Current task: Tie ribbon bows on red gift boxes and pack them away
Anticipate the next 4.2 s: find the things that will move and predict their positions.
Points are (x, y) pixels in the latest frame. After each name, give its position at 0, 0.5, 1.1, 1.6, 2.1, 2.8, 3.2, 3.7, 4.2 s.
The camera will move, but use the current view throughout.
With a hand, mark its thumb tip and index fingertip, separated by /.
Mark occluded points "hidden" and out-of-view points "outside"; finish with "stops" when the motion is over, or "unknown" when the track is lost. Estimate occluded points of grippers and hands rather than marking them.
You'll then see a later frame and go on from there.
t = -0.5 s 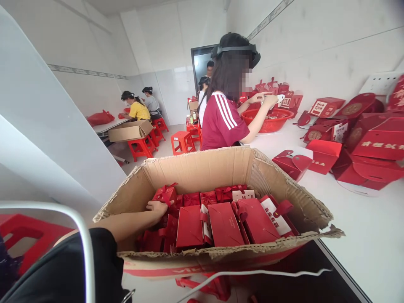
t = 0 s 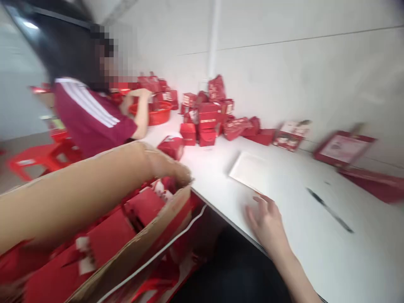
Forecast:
black and clear pen: (330, 210) (330, 210) (329, 202) (311, 202) (316, 204) (310, 200) (307, 198) (322, 207) (315, 206)
white lined notepad: (251, 173) (251, 173) (263, 206) (272, 227) (275, 230) stops
right hand: (261, 213)/(264, 206) (351, 213)/(360, 218) (323, 198)/(320, 196) (283, 187)/(284, 194) (278, 194)/(289, 204) (278, 198)/(287, 206) (279, 198)/(288, 206) (305, 195)/(302, 191) (356, 194)/(340, 189)

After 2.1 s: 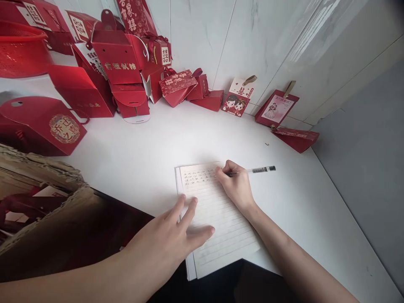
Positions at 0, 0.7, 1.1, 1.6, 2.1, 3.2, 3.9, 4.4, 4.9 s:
black and clear pen: (251, 171) (246, 170) (245, 170) (262, 178) (263, 184) stops
red gift box with gold ribbon loop: (297, 139) (297, 139) (297, 139) (297, 139) (297, 139) (303, 119) (291, 278) (311, 300) (314, 300)
left hand: (178, 249)/(209, 228) (178, 255)/(210, 228) (178, 249)/(210, 227) (171, 237)/(206, 225) (176, 215)/(189, 206) (190, 236)/(206, 205) (316, 252)/(280, 241) (309, 250)/(277, 240) (322, 243)/(315, 245)
right hand: (217, 169)/(227, 179) (217, 174)/(226, 180) (218, 174)/(227, 181) (241, 161)/(237, 157) (272, 147)/(262, 145) (316, 132)/(308, 142) (351, 276)/(310, 240) (382, 275)/(359, 265) (362, 267)/(344, 269)

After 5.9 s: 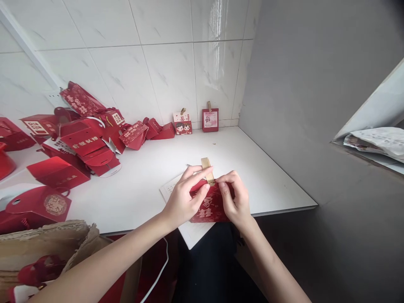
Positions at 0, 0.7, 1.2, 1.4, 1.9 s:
left hand: (205, 184)/(214, 168) (206, 183)/(207, 170) (204, 183)/(202, 176) (208, 184)/(210, 181) (206, 181)/(210, 182)

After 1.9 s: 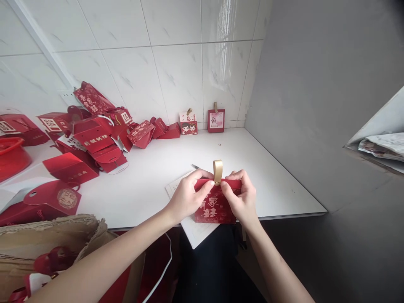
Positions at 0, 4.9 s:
right hand: (223, 182)/(228, 186) (214, 208)/(215, 207)

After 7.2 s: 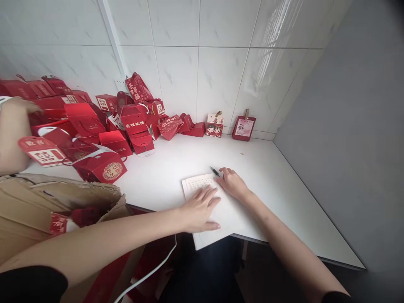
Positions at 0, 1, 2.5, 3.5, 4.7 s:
black and clear pen: (218, 174) (237, 178) (234, 181) (246, 180) (241, 185)
white lined notepad: (207, 210) (215, 225) (217, 214) stops
red floral gift box with red ribbon loop: hidden hidden (140, 166) (140, 166) (151, 145)
left hand: (220, 228)/(220, 201) (230, 248)/(224, 218) (230, 246)/(224, 217) (220, 232)/(224, 210) (132, 119)/(124, 126)
right hand: (218, 176)/(220, 171) (224, 171)/(227, 175) (218, 187)/(225, 192) (239, 168)/(234, 166) (231, 175)/(230, 173)

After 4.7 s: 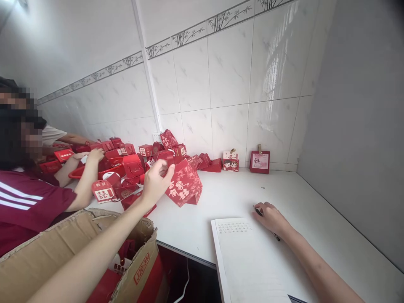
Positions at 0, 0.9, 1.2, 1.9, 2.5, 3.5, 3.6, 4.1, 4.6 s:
black and clear pen: (267, 222) (281, 221) (280, 227) (280, 227) (280, 227) (374, 241) (372, 240) (326, 270) hidden
red floral gift box with red ribbon loop: (184, 183) (250, 197) (250, 197) (249, 199) (255, 195) stops
left hand: (173, 166)/(167, 171) (250, 176)/(248, 182) (247, 176)/(246, 182) (228, 200)/(229, 191) (289, 234)/(287, 231) (251, 189)/(246, 186) (251, 189)/(246, 187) (251, 190)/(246, 188) (250, 189)/(244, 186)
right hand: (255, 211)/(254, 209) (274, 213)/(274, 216) (272, 208)/(276, 213) (253, 185)/(251, 183) (262, 181)/(258, 176) (387, 254)/(380, 257) (379, 254)/(375, 256) (314, 243)/(324, 257) (257, 182)/(255, 179)

